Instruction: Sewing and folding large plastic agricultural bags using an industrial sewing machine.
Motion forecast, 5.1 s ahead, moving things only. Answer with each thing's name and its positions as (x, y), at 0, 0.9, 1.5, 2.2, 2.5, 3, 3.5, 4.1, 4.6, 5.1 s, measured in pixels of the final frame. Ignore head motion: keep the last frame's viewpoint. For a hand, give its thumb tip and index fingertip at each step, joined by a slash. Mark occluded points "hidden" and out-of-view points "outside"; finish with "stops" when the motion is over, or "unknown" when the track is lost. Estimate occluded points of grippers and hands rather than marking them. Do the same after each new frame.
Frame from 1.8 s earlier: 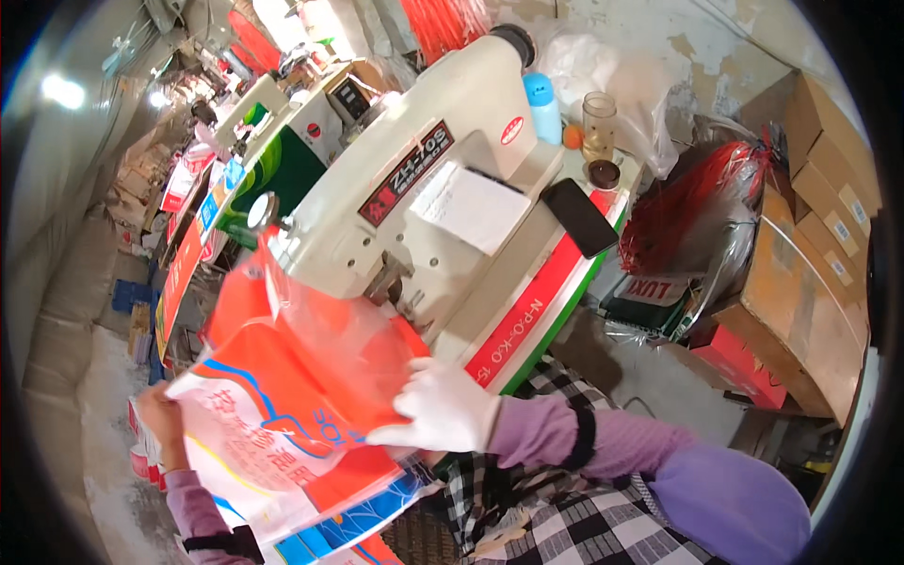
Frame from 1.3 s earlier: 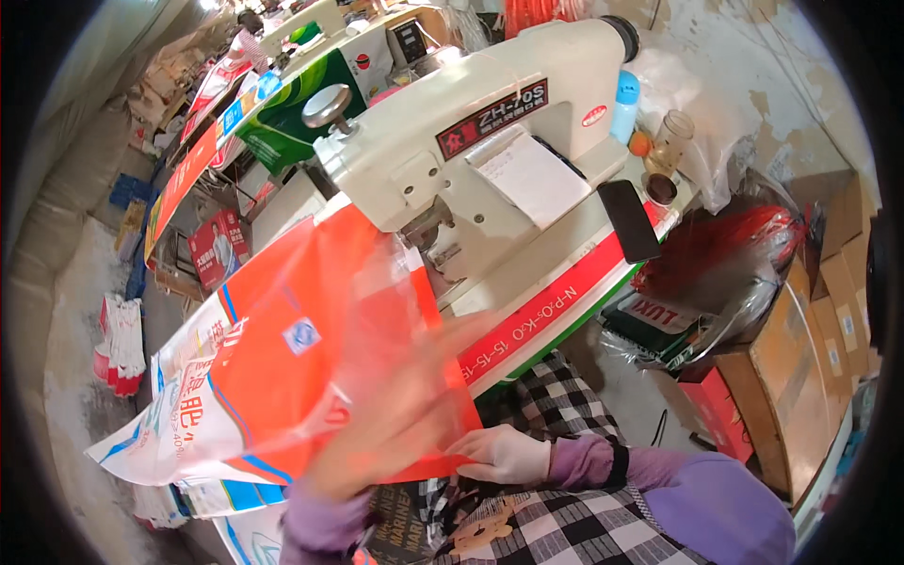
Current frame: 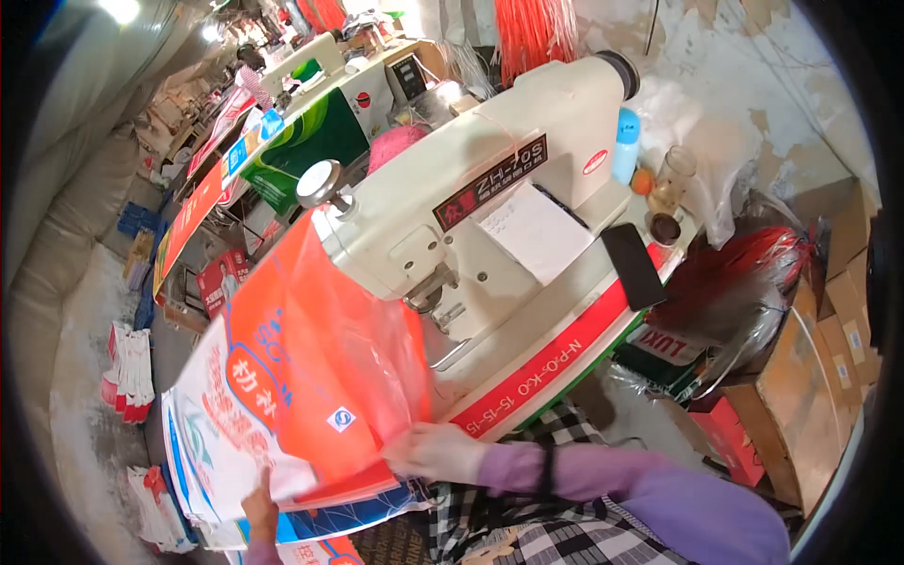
orange and white plastic fertilizer bag: (294, 384) (216, 463) (213, 488) (232, 493) (234, 530) outside outside outside stops
orange and white plastic fertilizer bag: (178, 455) (178, 455) (178, 455) (178, 455) (178, 455) (178, 455) (178, 455) (178, 455) (267, 408) (265, 406)
left hand: (264, 497)/(265, 465) (367, 512)/(352, 494) (355, 544)/(327, 522) (401, 553)/(374, 554) outside outside outside (364, 416)/(367, 425) (309, 447)/(315, 441) (363, 437)/(356, 429)
right hand: (409, 474)/(404, 465) (357, 525)/(350, 521) (338, 444)/(327, 421) (355, 397)/(348, 375) (343, 454)/(322, 453) (406, 495)/(399, 499) (409, 512)/(410, 514) (421, 418)/(419, 412) (409, 414)/(413, 404) (356, 447)/(357, 441)

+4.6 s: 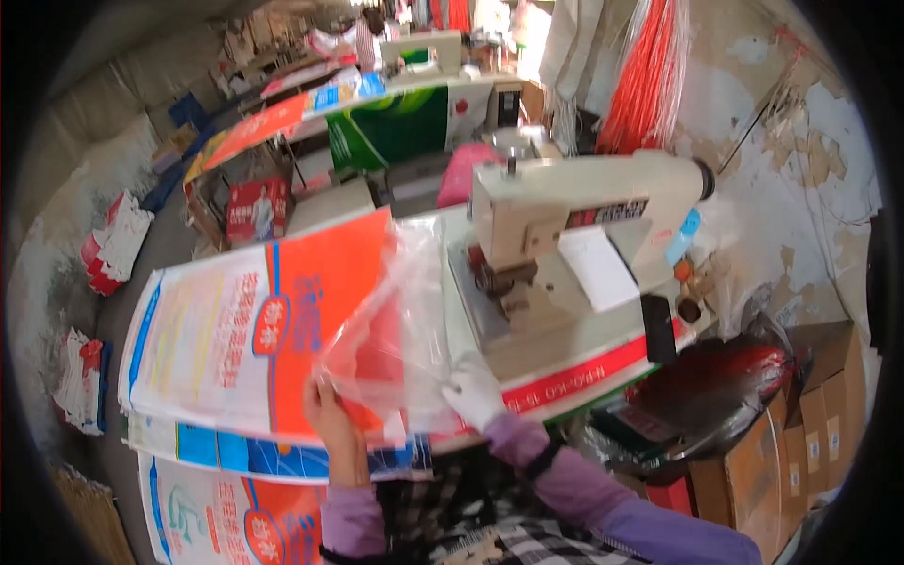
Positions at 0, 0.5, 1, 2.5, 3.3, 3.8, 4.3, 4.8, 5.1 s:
orange and white plastic fertilizer bag: (275, 328) (272, 327) (272, 342) (291, 383) (406, 390) (334, 350) (360, 335) (381, 357) (360, 350)
left hand: (326, 377)/(335, 373) (376, 391)/(369, 382) (354, 432)/(351, 436) (252, 274)/(260, 267) (462, 293)/(465, 291) (456, 450)/(450, 470) (521, 445)/(526, 437) (443, 351)/(455, 325) (529, 471)/(521, 474)
right hand: (438, 382)/(444, 375) (370, 396)/(372, 391) (373, 429)/(369, 421) (433, 432)/(420, 414) (540, 444)/(534, 449) (454, 393)/(441, 386) (488, 460)/(490, 417) (504, 441)/(507, 397) (471, 337)/(482, 305)

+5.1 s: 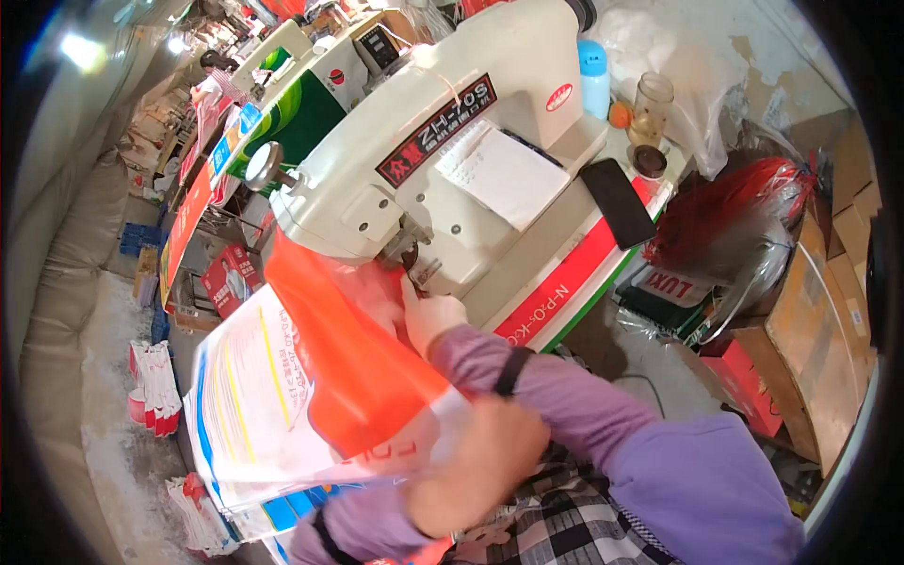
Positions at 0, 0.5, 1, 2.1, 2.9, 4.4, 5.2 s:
orange and white plastic fertilizer bag: (339, 374) (306, 385) (273, 405) (344, 366) (276, 385) (313, 380) (260, 480)
left hand: (504, 446)/(494, 454) (431, 469)/(432, 458) (465, 461)/(476, 440) (479, 458)/(491, 439) (132, 420)/(145, 429) (302, 489)/(293, 458) (373, 543)/(351, 557)
right hand: (414, 317)/(410, 278) (477, 430)/(456, 396) (475, 446)/(462, 443) (432, 335)/(427, 298) (421, 473)/(437, 452) (482, 438)/(480, 422) (323, 374)/(302, 331)

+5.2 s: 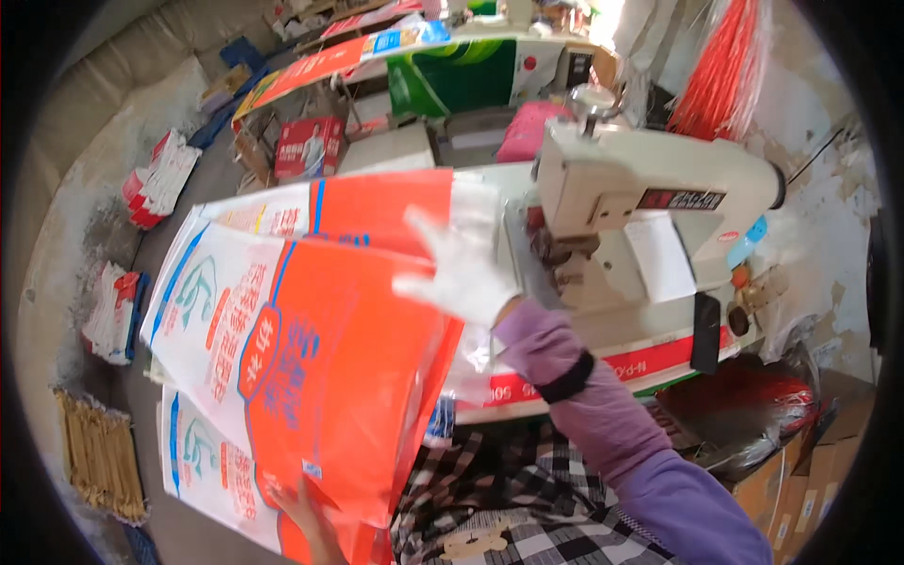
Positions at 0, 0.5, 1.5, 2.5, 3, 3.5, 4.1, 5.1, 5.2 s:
orange and white plastic fertilizer bag: (282, 353) (278, 340) (279, 346) (278, 485) (262, 473) (179, 427) stops
left hand: (299, 476)/(260, 473) (414, 474)/(363, 443) (326, 467)/(315, 455) outside outside/(344, 562) (364, 387)/(362, 364) (450, 352)/(444, 332) (387, 328)/(392, 318) (247, 342)/(249, 326)
right hand: (419, 292)/(431, 240) (424, 390)/(435, 347) (436, 337)/(434, 308) (394, 429)/(383, 425) (376, 472)/(373, 473) unknown

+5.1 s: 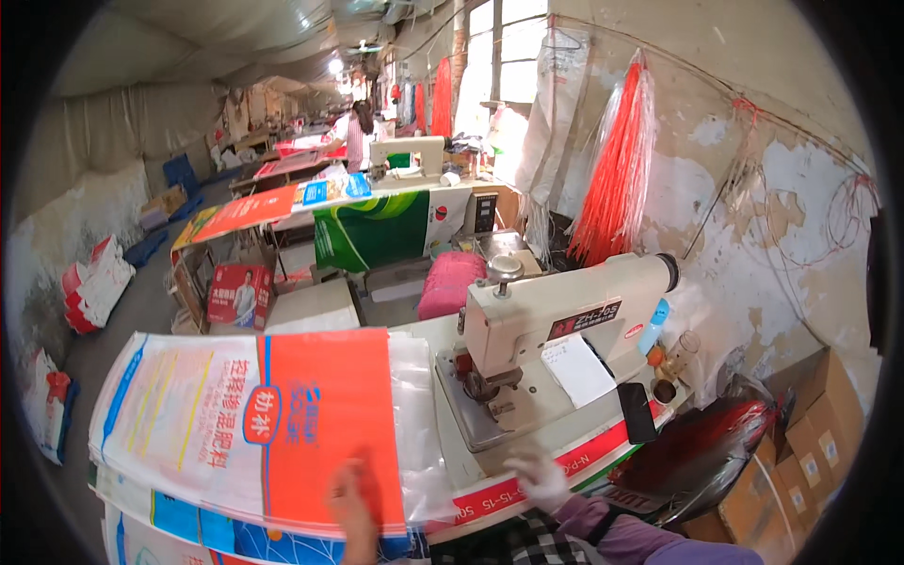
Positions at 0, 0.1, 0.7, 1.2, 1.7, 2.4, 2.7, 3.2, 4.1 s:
left hand: (350, 470)/(352, 462) (220, 480)/(220, 466) (437, 474)/(434, 461) (442, 479)/(438, 465) (442, 517)/(431, 496) (401, 477)/(396, 479) (407, 487)/(409, 483) (410, 489)/(408, 483) (407, 483)/(404, 478)
right hand: (521, 468)/(510, 455) (584, 413)/(587, 384) (751, 430)/(784, 364) (683, 451)/(698, 414) (692, 438)/(699, 401) (549, 475)/(538, 464) stops

